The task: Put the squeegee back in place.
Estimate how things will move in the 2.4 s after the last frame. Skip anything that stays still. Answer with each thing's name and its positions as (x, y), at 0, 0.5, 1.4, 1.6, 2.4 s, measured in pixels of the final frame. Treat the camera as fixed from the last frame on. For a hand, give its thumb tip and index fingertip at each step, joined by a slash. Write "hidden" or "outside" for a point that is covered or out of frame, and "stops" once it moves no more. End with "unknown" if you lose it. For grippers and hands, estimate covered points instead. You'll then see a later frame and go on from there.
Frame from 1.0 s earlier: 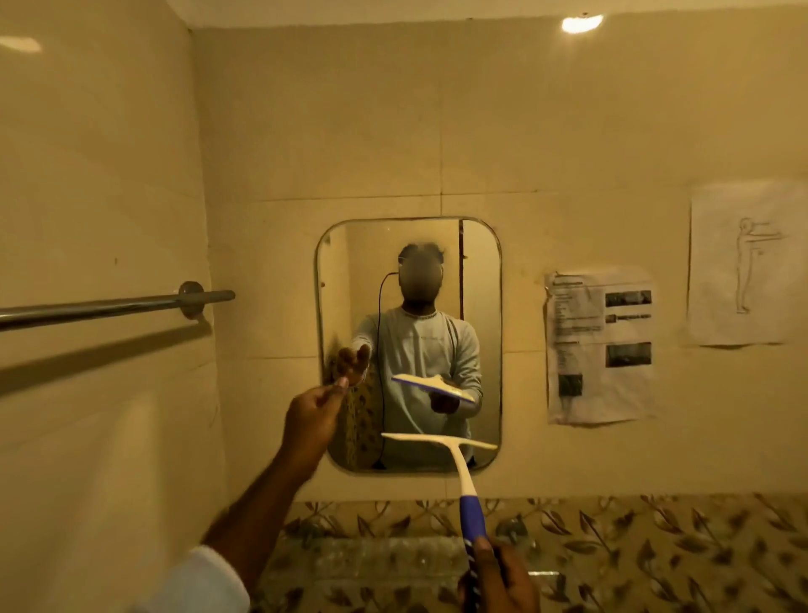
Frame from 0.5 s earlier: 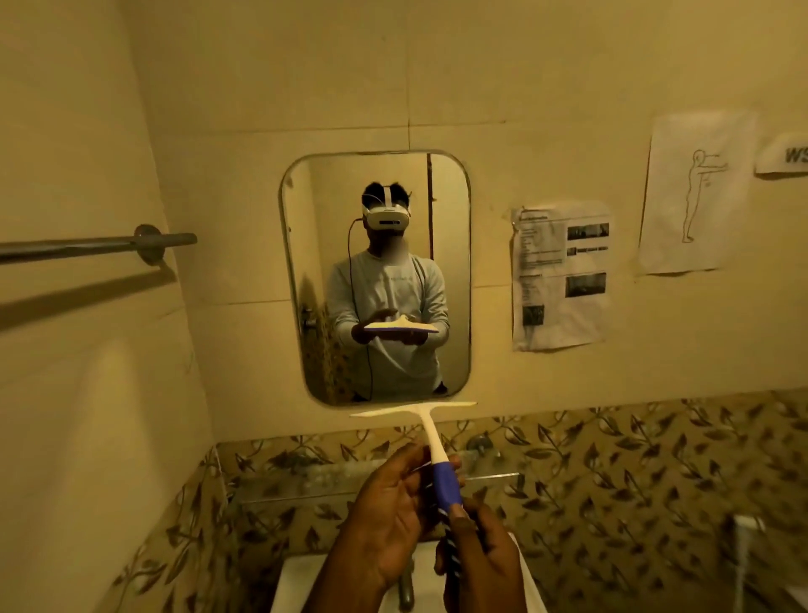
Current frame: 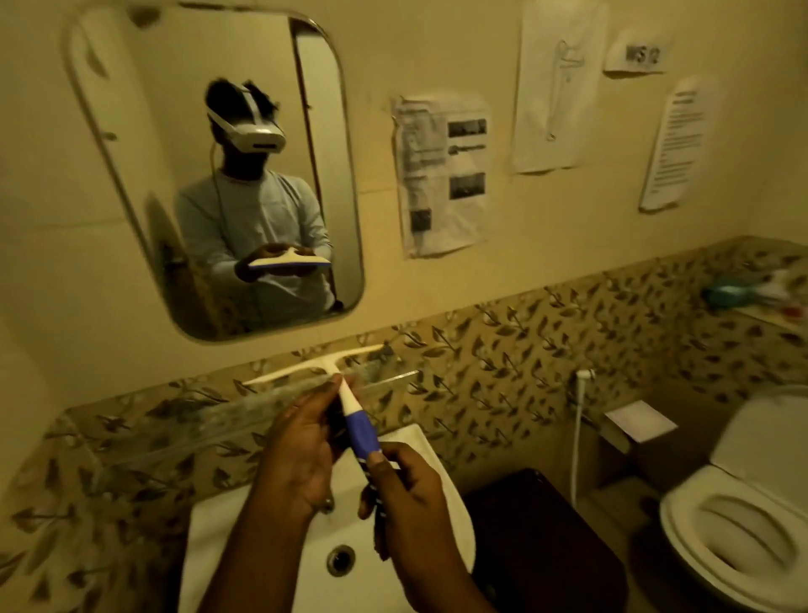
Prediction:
white squeegee with blue handle: (352, 409) (482, 412) (557, 481) (551, 503) (533, 521)
left hand: (338, 380)/(355, 381) (465, 392)/(472, 391) (552, 477)/(549, 475) (548, 499)/(542, 496) (530, 517)/(525, 515)
right hand: (372, 449)/(360, 454) (503, 460)/(499, 462) (585, 517)/(581, 513) (576, 538)/(572, 537) (557, 552)/(555, 556)

